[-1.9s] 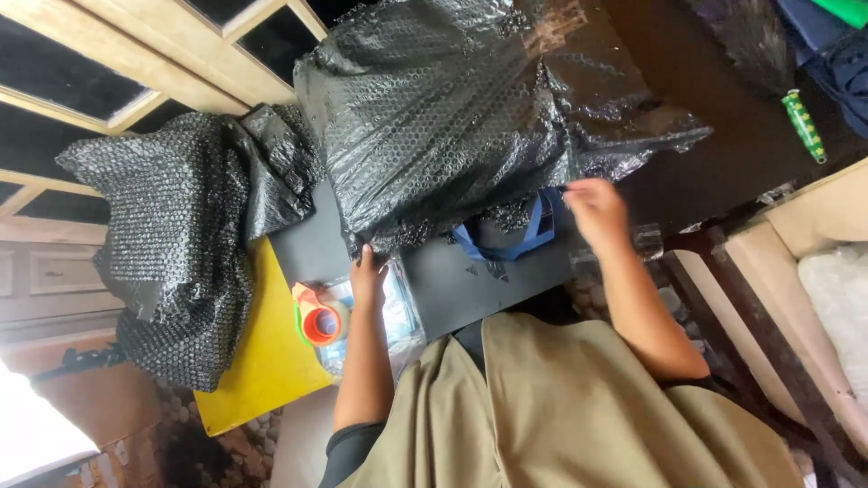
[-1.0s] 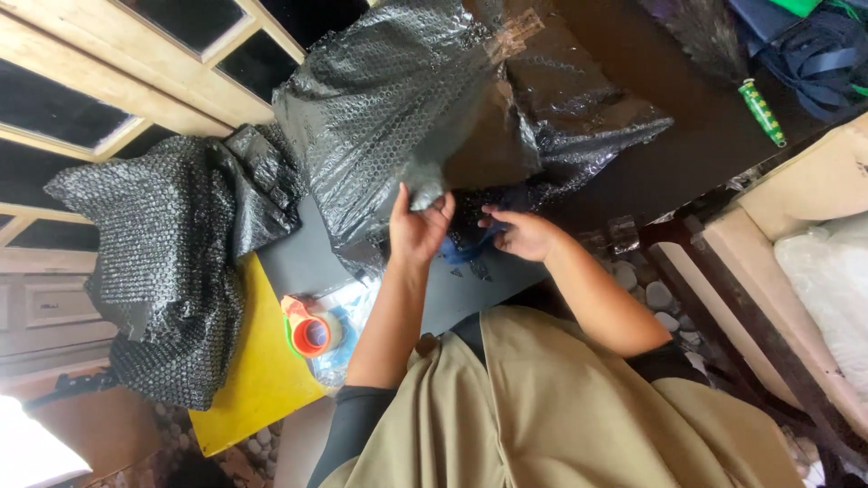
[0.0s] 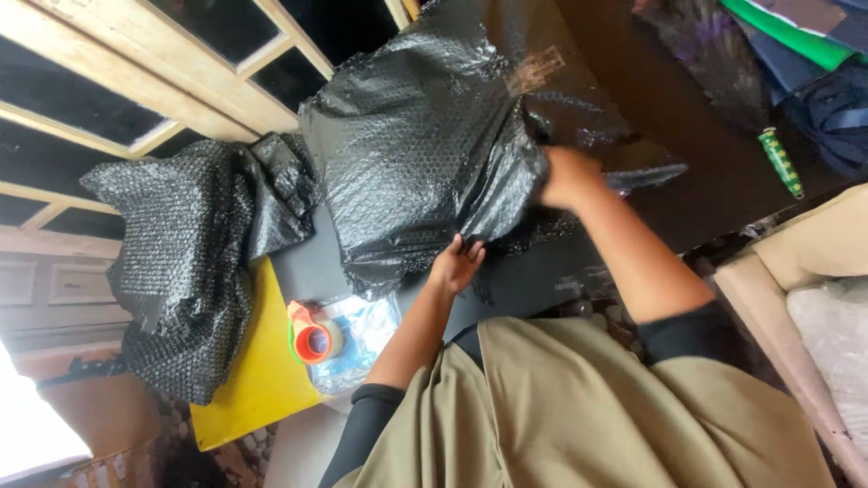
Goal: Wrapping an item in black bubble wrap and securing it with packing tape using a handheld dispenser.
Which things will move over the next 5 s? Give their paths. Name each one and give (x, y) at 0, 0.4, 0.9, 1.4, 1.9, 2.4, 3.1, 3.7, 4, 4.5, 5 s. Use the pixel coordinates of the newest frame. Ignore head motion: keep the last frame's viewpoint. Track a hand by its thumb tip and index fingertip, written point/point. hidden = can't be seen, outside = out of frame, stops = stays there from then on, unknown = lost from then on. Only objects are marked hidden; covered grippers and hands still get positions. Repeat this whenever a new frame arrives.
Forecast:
left hand: (455, 235)/(464, 240) (453, 232)/(462, 238) (441, 235)/(462, 246) (470, 237)/(487, 222) (464, 188)/(480, 188) (424, 144)/(435, 143) (424, 163)/(430, 158) (434, 158)/(445, 149) (439, 166)/(450, 157) (496, 233)/(488, 208) (507, 259)/(503, 225)
right hand: (539, 182)/(540, 174) (582, 198)/(584, 184) (532, 234)/(532, 224) (553, 228)/(559, 220) (530, 244)/(532, 237) (516, 237)/(512, 210) (515, 149)/(525, 135) (495, 133)/(497, 132) (497, 144)/(492, 147) (505, 158)/(510, 148) (529, 200)/(551, 183)

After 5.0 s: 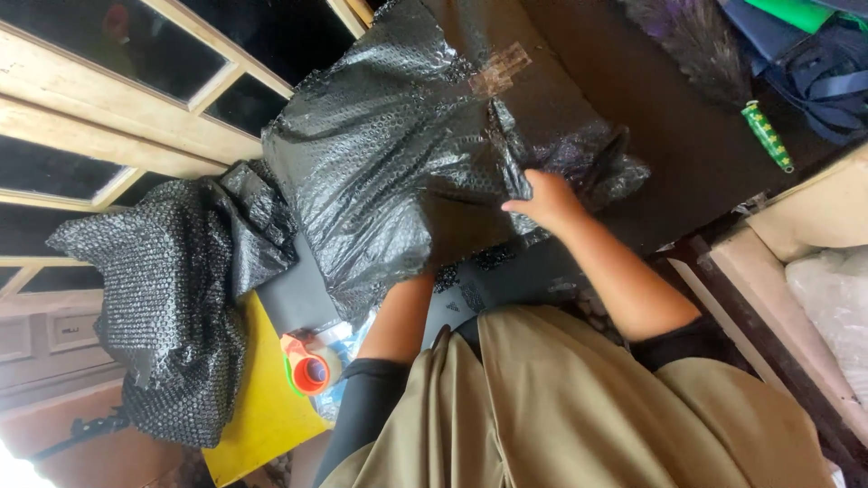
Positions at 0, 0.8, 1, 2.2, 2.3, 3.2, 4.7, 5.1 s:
left hand: (491, 271)/(482, 237) (480, 314)/(489, 292) (468, 300)/(477, 284) (479, 258)/(455, 226) (482, 267)/(457, 225) (457, 249)/(450, 237) (451, 201)/(468, 187) (457, 202)/(472, 190)
right hand: (504, 210)/(523, 189) (497, 246)/(500, 244) (504, 246)/(504, 244) (508, 242)/(510, 229) (510, 250)/(510, 233) (486, 184)/(482, 180) (508, 185)/(498, 162) (663, 250)/(675, 246)

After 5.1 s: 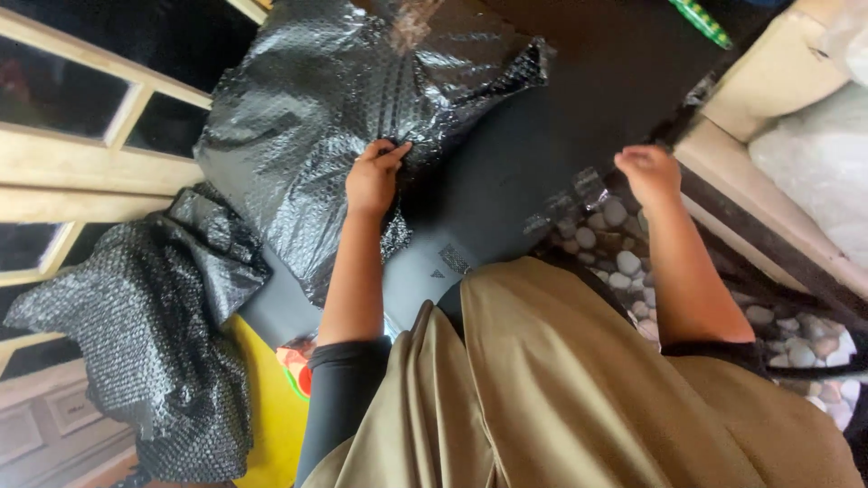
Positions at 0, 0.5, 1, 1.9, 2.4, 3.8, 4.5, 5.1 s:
black bubble wrap around parcel: (355, 106) (355, 104) (345, 115) (339, 115) (337, 122) (315, 132) (314, 146) (302, 148)
clear tape strip: (590, 186) (590, 182) (422, 159) (398, 154) (396, 143) hidden hidden hidden
left hand: (399, 164)/(411, 146) (403, 162)/(413, 143) (397, 159)/(404, 147) (395, 166)/(400, 155) (392, 169)/(393, 155) (328, 283)/(306, 284) (347, 276)/(328, 260) (320, 272)/(321, 267)
right hand: (615, 155)/(627, 148) (601, 189)/(606, 186) (449, 178)/(449, 167) (411, 153)/(397, 146) (401, 148)/(397, 139) (347, 243)/(337, 245) (344, 259)/(348, 260) (315, 240)/(307, 237)

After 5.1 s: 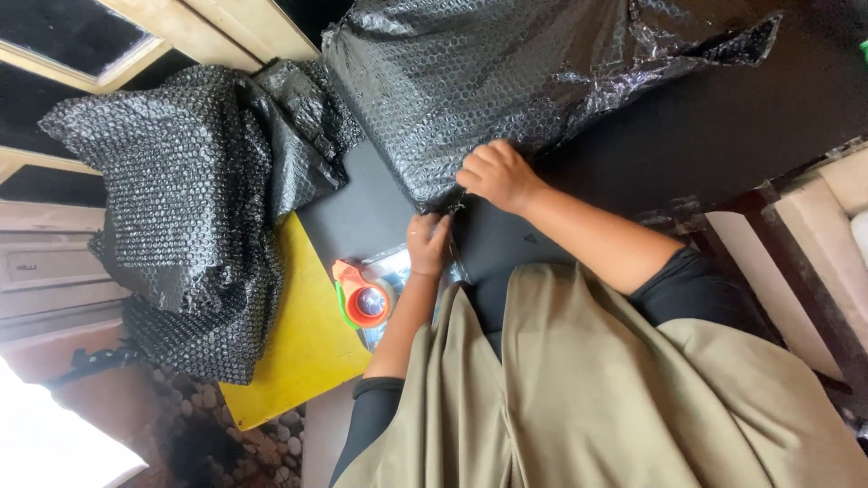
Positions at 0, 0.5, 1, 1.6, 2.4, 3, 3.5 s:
black bubble wrap around parcel: (502, 75) (503, 73) (506, 83) (519, 78) (506, 80) stops
clear tape strip: (700, 222) (700, 222) (700, 222) (700, 222) (689, 218) (511, 195) (475, 167)
left hand: (446, 220)/(450, 215) (445, 220)/(434, 205) (449, 225)/(446, 214) (439, 214)/(465, 204) (445, 215)/(439, 214) (440, 215)/(431, 213) (433, 221)/(429, 206)
right hand: (465, 184)/(468, 177) (501, 162)/(512, 128) (531, 205)/(517, 192) (561, 190)/(555, 184) (696, 227)/(705, 226) (528, 203)/(529, 200) (493, 166)/(490, 163)

